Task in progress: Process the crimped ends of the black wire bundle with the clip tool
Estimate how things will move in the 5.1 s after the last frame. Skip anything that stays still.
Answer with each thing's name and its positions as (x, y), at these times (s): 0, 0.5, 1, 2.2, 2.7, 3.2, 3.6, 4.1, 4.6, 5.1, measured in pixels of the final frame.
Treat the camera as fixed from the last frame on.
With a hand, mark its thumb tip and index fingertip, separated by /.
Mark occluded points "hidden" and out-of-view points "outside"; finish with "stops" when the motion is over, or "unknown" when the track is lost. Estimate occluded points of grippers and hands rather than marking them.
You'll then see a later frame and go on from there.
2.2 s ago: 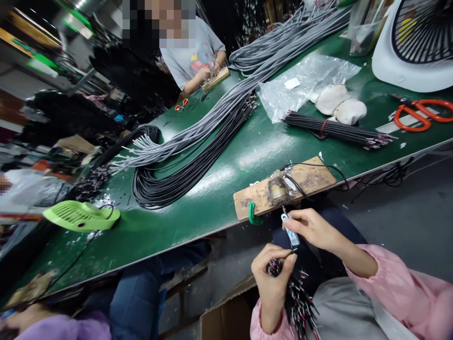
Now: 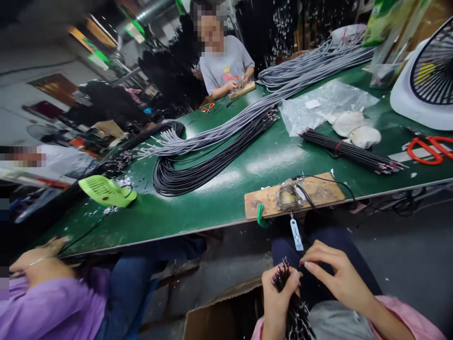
black wire bundle with red and white tips: (293, 302) (297, 302) (297, 301) (293, 285) (293, 296) (294, 304) (296, 306) (299, 306) (298, 305) (291, 294)
left hand: (298, 272)/(300, 281) (302, 273)/(301, 289) (302, 273)/(303, 287) (300, 257)/(299, 260) (300, 265)/(300, 282) (299, 271)/(300, 282) (301, 274)/(301, 283) (306, 277)/(300, 288) (305, 272)/(306, 275) (295, 263)/(295, 262)
right hand: (307, 263)/(302, 268) (307, 263)/(304, 270) (302, 267)/(302, 269) (300, 220)/(294, 239) (304, 258)/(304, 262) (306, 260)/(308, 268) (308, 261)/(302, 260) (305, 266)/(306, 273) (302, 258)/(305, 266) (292, 224)/(290, 238)

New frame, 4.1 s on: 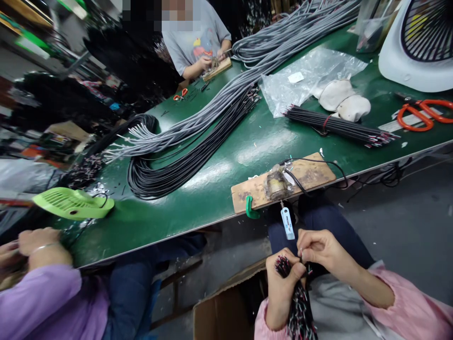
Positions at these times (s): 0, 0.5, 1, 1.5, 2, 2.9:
black wire bundle with red and white tips: (297, 293) (296, 292) (288, 282) (288, 278) (290, 287) (290, 290)
left hand: (302, 262)/(297, 273) (300, 258)/(301, 260) (290, 251)/(289, 249) (292, 248)/(292, 248) (298, 255)/(298, 265) (291, 256)/(290, 261)
right hand: (299, 253)/(301, 259) (296, 245)/(300, 252) (282, 212)/(283, 227) (298, 210)/(294, 229) (302, 255)/(303, 259) (300, 251)/(296, 255)

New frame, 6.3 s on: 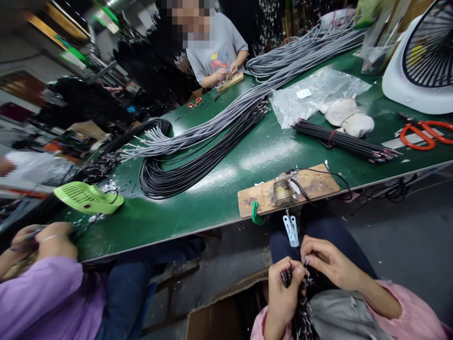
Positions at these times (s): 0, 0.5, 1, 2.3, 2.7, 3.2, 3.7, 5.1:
black wire bundle with red and white tips: (302, 300) (303, 286) (300, 277) (292, 290) (297, 297) (293, 297) (299, 290) (294, 296)
left hand: (300, 266)/(305, 277) (306, 267)/(296, 263) (300, 261)/(296, 261) (297, 257)/(302, 269) (302, 263)/(300, 268) (297, 263)/(299, 272) (301, 263)/(299, 267) (301, 266)/(302, 270)
right hand: (305, 257)/(305, 265) (306, 256)/(305, 265) (303, 253)/(302, 259) (302, 234)/(300, 240) (299, 251)/(302, 261) (303, 253)/(298, 257) (300, 253)/(305, 262) (304, 254)/(303, 260)

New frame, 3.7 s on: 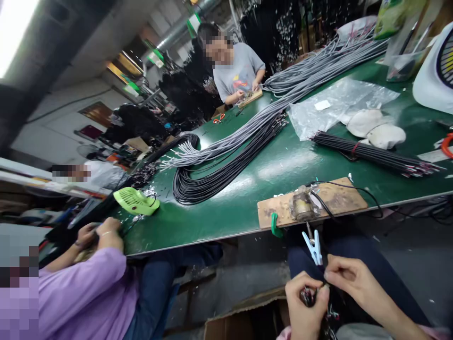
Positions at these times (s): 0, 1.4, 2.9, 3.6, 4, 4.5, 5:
left hand: (324, 285)/(322, 290) (324, 288)/(325, 294) (322, 283)/(320, 290) (315, 281)/(318, 292) (317, 284)/(319, 293) (313, 279)/(315, 281) (317, 274)/(318, 276)
right hand: (323, 274)/(328, 284) (327, 275)/(327, 282) (317, 277)/(316, 280) (319, 268)/(324, 279) (320, 277)/(318, 276) (307, 235)/(307, 247) (321, 229)/(309, 246)

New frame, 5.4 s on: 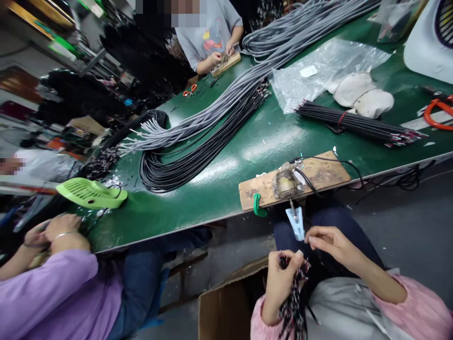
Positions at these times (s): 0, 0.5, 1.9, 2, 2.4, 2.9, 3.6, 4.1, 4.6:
right hand: (309, 240)/(306, 243) (304, 261)/(303, 267) (312, 244)/(308, 245) (310, 249)/(308, 248) (306, 251)/(309, 259) (298, 214)/(285, 220) (301, 234)/(297, 237) (298, 251)/(301, 260) (302, 256)/(302, 258)

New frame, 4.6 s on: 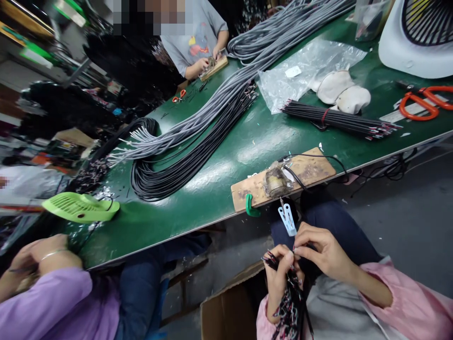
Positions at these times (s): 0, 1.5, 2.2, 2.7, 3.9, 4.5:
black wire bundle with red and white tips: (290, 289) (297, 287) (291, 291) (294, 292) (292, 279) (294, 278)
left hand: (291, 254)/(293, 265) (305, 254)/(299, 256) (289, 250)/(292, 259) (291, 250)/(294, 260) (290, 247)/(288, 249) (294, 247)/(293, 252)
right hand: (296, 251)/(296, 253) (291, 257)/(293, 257) (296, 244)/(295, 251) (296, 242)/(295, 249) (285, 212)/(285, 225) (300, 214)/(292, 221)

